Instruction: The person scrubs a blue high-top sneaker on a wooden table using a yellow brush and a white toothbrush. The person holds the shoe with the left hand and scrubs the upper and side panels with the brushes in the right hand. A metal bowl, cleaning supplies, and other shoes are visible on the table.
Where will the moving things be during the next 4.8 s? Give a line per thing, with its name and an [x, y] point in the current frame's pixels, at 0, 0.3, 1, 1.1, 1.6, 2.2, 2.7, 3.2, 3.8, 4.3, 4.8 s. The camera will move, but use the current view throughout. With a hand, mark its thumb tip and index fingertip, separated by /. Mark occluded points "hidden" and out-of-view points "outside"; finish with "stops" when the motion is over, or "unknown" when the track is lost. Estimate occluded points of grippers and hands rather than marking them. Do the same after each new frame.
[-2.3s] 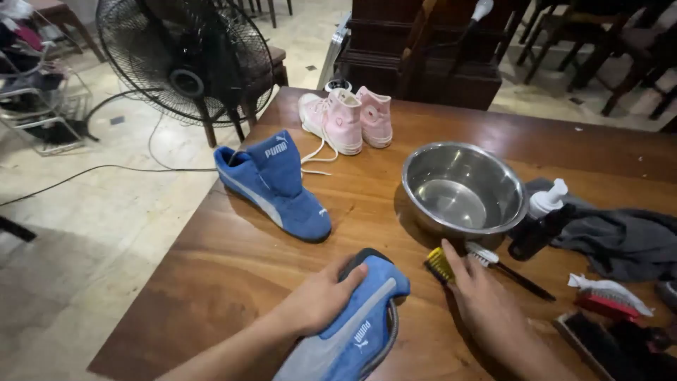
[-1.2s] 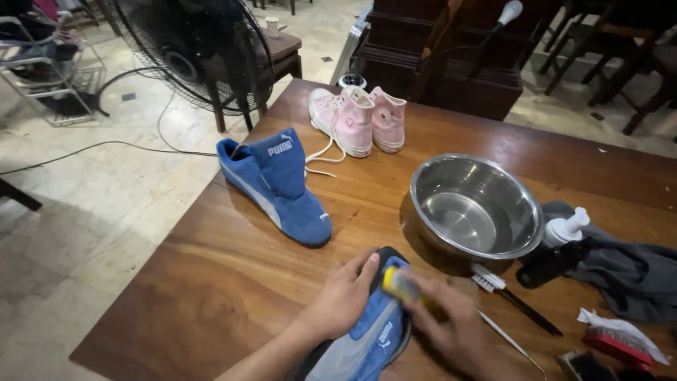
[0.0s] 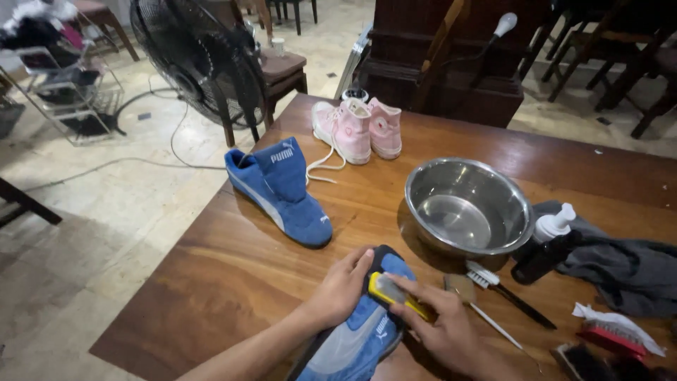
blue Puma suede sneaker: [357, 327] [360, 326] [368, 313] [367, 319] [358, 327] [356, 329] [353, 330] stops
yellow brush: [398, 295] [403, 286] [418, 258] [404, 279] [411, 270] [414, 268] [396, 298] [406, 276] [412, 270] [394, 292] [402, 280]
right hand: [392, 309]/[388, 276] [399, 294]/[397, 262] [416, 273]/[421, 244] [399, 292]/[398, 263] [409, 282]/[410, 252] [412, 279]/[414, 251] [395, 314]/[392, 281] [406, 289]/[405, 258] [410, 280]/[410, 251] [395, 307]/[392, 277] [405, 294]/[403, 265]

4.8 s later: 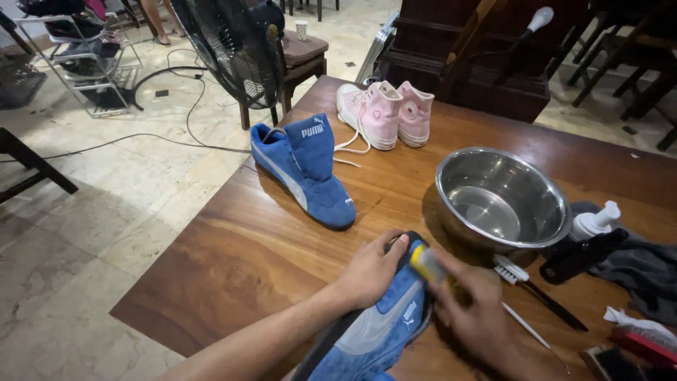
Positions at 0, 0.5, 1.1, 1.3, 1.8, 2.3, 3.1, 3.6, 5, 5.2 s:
yellow brush: [433, 270] [445, 259] [431, 274] [425, 283] [447, 254] [423, 286] [446, 257] [425, 286] [445, 254] [426, 285]
right hand: [434, 284]/[434, 255] [442, 269]/[443, 238] [431, 286]/[428, 259] [425, 301]/[425, 268] [446, 267]/[449, 238] [422, 302]/[421, 268] [443, 268]/[447, 239] [424, 302]/[418, 270] [441, 265]/[444, 237] [425, 302]/[423, 269]

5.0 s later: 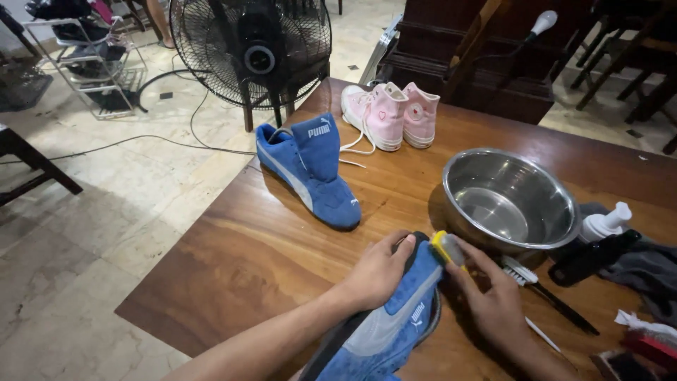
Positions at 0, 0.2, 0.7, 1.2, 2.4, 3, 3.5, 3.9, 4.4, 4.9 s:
yellow brush: [452, 255] [433, 286] [450, 264] [439, 278] [434, 290] [436, 286] [443, 273] [454, 252] [446, 246] [446, 246]
right hand: [448, 266]/[450, 238] [433, 303]/[430, 270] [447, 278]/[448, 247] [438, 296]/[438, 264] [433, 311]/[434, 278] [424, 303]/[427, 269] [435, 291]/[442, 260] [458, 274]/[467, 236] [429, 312]/[426, 262] [430, 318]/[418, 278]

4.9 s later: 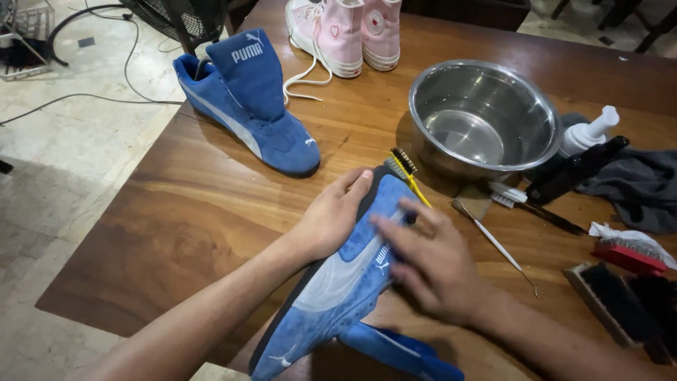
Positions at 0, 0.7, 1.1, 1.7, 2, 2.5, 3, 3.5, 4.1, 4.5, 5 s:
thin metal pick tool: [496, 244] [496, 244] [496, 244] [496, 244] [496, 244] [496, 244] [496, 244] [496, 244] [466, 215] [444, 194] [415, 213]
right hand: [395, 265]/[379, 223] [392, 255]/[395, 195] [397, 254]/[393, 204] [407, 229]/[407, 185] [408, 230]/[407, 186] [410, 234]/[399, 196] [406, 258]/[382, 220] [415, 220]/[414, 198] [454, 244]/[450, 229] [438, 211]/[437, 223] [410, 215]/[406, 205]

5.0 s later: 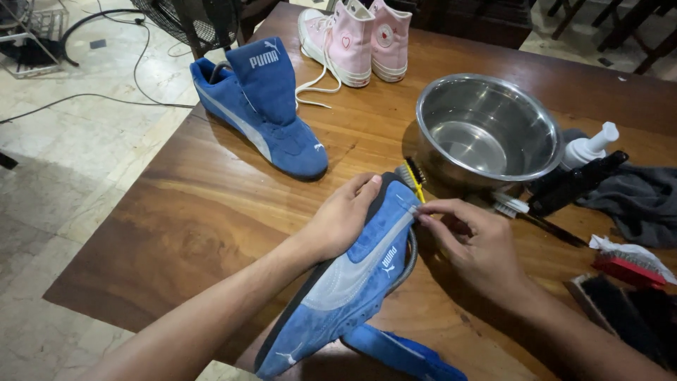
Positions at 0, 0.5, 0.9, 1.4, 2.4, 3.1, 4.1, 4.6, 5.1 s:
right hand: [418, 218]/[414, 207] [426, 211]/[417, 206] [423, 219]/[412, 213] [408, 229]/[401, 221] [417, 216]/[410, 206] [415, 213]/[407, 205] [421, 217]/[409, 209] [418, 220]/[410, 214] [420, 224]/[412, 215]

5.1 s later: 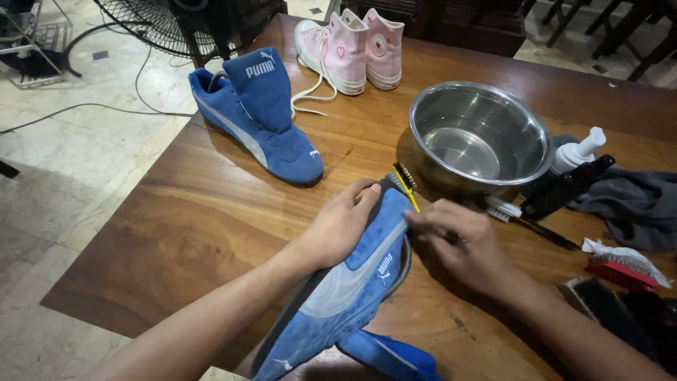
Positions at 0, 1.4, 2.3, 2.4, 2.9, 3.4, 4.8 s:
thin metal pick tool: [414, 220] [436, 183] [435, 197] [437, 195] [424, 208] [419, 212] [415, 212]
left hand: [378, 180]/[379, 183] [361, 169]/[376, 184] [371, 179]/[375, 183] stops
right hand: [412, 229]/[404, 220] [456, 194]/[454, 190] [439, 214]/[431, 212] [444, 210]/[435, 212] [429, 214]/[428, 228] [422, 218]/[419, 222] [418, 214]/[412, 219]

